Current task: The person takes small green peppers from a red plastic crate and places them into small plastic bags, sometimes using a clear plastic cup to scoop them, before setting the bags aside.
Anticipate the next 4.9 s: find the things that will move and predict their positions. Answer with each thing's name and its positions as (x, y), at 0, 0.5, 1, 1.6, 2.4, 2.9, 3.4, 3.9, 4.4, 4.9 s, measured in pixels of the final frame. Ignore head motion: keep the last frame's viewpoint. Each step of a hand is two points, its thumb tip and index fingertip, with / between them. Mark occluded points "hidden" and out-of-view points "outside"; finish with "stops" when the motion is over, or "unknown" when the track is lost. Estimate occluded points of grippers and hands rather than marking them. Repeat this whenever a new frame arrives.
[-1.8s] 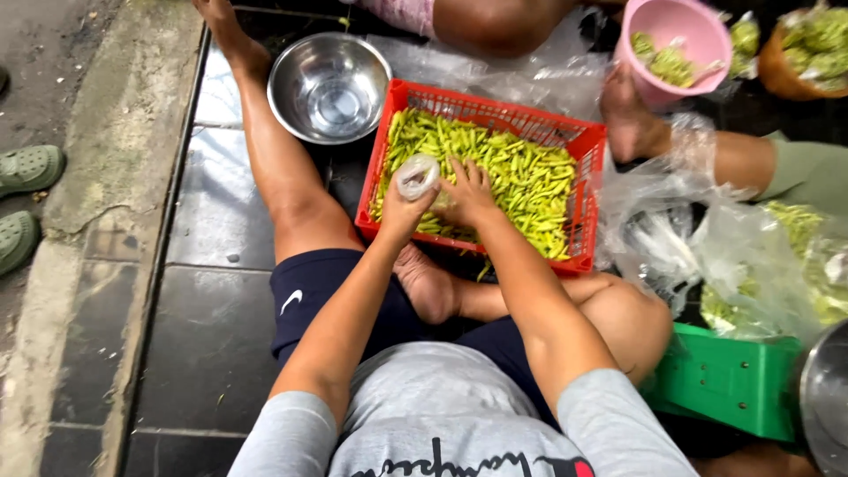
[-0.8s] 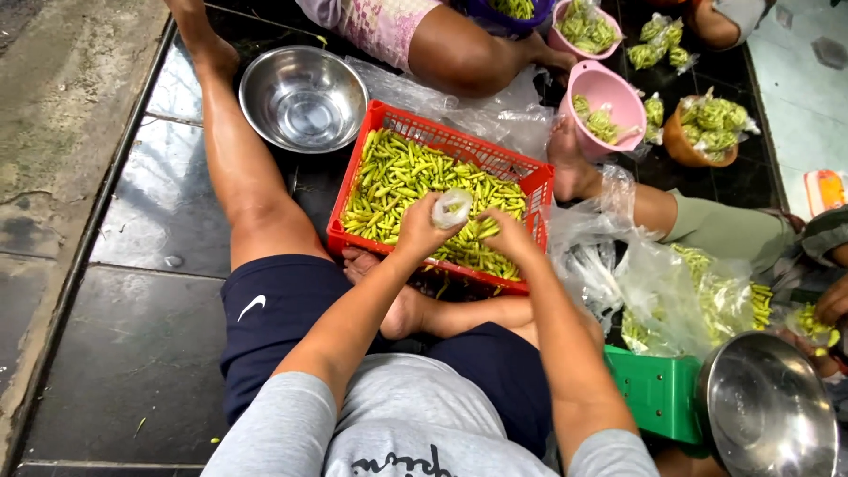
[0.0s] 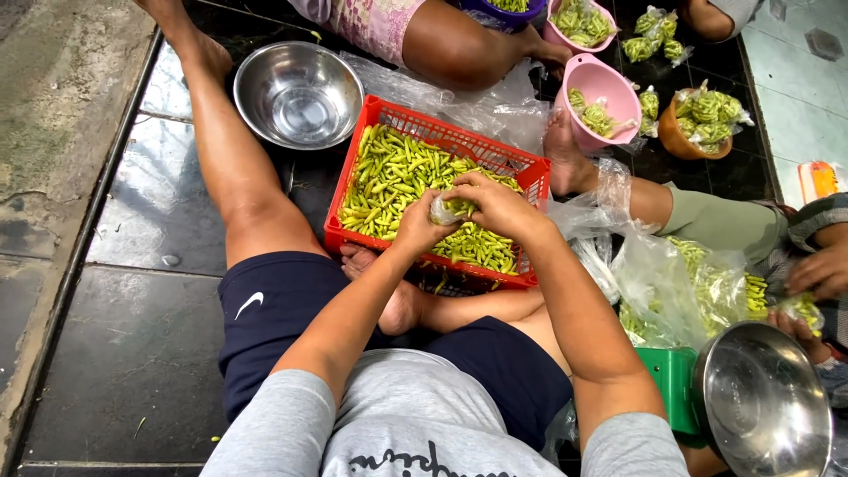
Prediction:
small clear plastic bag: (448, 211) (443, 208) (439, 205) (440, 209) (448, 220) (445, 225) (445, 229) (449, 230) (441, 222) (448, 217)
handful of green peppers: (458, 204) (453, 197) (440, 200) (441, 204) (450, 217) (447, 218) hidden hidden hidden hidden
left hand: (460, 226)/(445, 197) (460, 225)/(441, 194) (458, 223)/(438, 195) (458, 226)/(437, 197) (464, 238)/(443, 204) (453, 224)/(445, 204) (457, 221)/(450, 210) (444, 221)/(439, 211) (442, 213)/(433, 214) (439, 208)/(430, 200)
right hand: (465, 220)/(447, 199) (461, 204)/(456, 186) (450, 207)/(448, 192) (448, 210)/(453, 199) (462, 215)/(462, 209) (453, 226)/(462, 213) (450, 224)/(458, 216) (463, 221)/(472, 215) (450, 225)/(446, 213) (445, 261)/(466, 222)

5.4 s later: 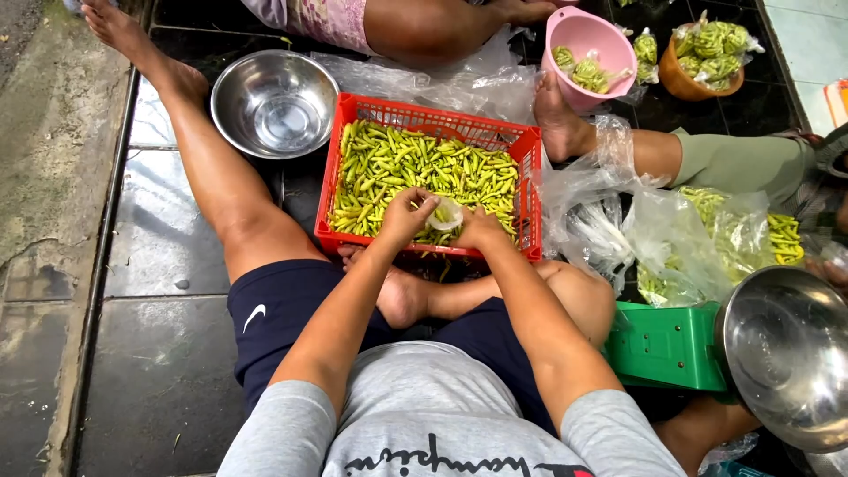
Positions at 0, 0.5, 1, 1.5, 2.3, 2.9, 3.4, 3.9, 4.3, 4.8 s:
small clear plastic bag: (444, 216) (440, 206) (436, 203) (433, 206) (431, 202) (432, 196) (418, 208) (413, 211) (407, 213) (406, 213)
handful of green peppers: hidden hidden (445, 193) (433, 196) (431, 194) (427, 186) hidden hidden hidden hidden
left hand: (438, 198)/(433, 196) (431, 190)/(426, 191) (424, 189)/(421, 191) (421, 186)/(421, 187) (414, 183)/(415, 186) (415, 182)/(413, 182) (423, 200)/(412, 191) (409, 205)/(397, 200) (404, 193)/(397, 198) (403, 193)/(397, 192)
right hand: (444, 243)/(461, 210) (464, 230)/(460, 217) (448, 200)/(439, 191) (439, 195)/(428, 184) (446, 194)/(444, 186) (447, 189)/(454, 173) (430, 196)/(433, 180) (427, 199)/(428, 180) (419, 200)/(411, 192) (419, 207)/(409, 200)

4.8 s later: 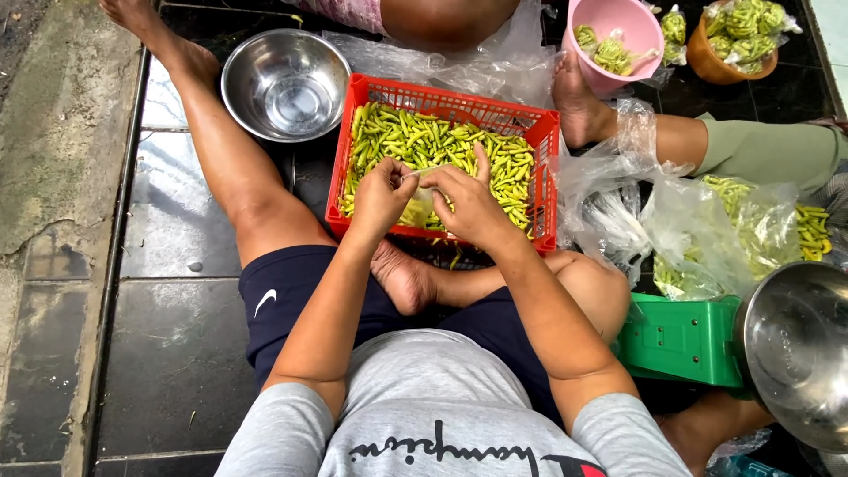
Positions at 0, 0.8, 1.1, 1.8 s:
small clear plastic bag: (419, 200) (435, 171) (433, 187) (432, 213)
left hand: (416, 179)/(409, 178) (417, 163)/(411, 165) (424, 179)/(419, 175) (420, 204)/(419, 201)
right hand: (432, 193)/(421, 186) (464, 152)/(468, 132) (444, 175)/(445, 180) (439, 199)/(434, 198)

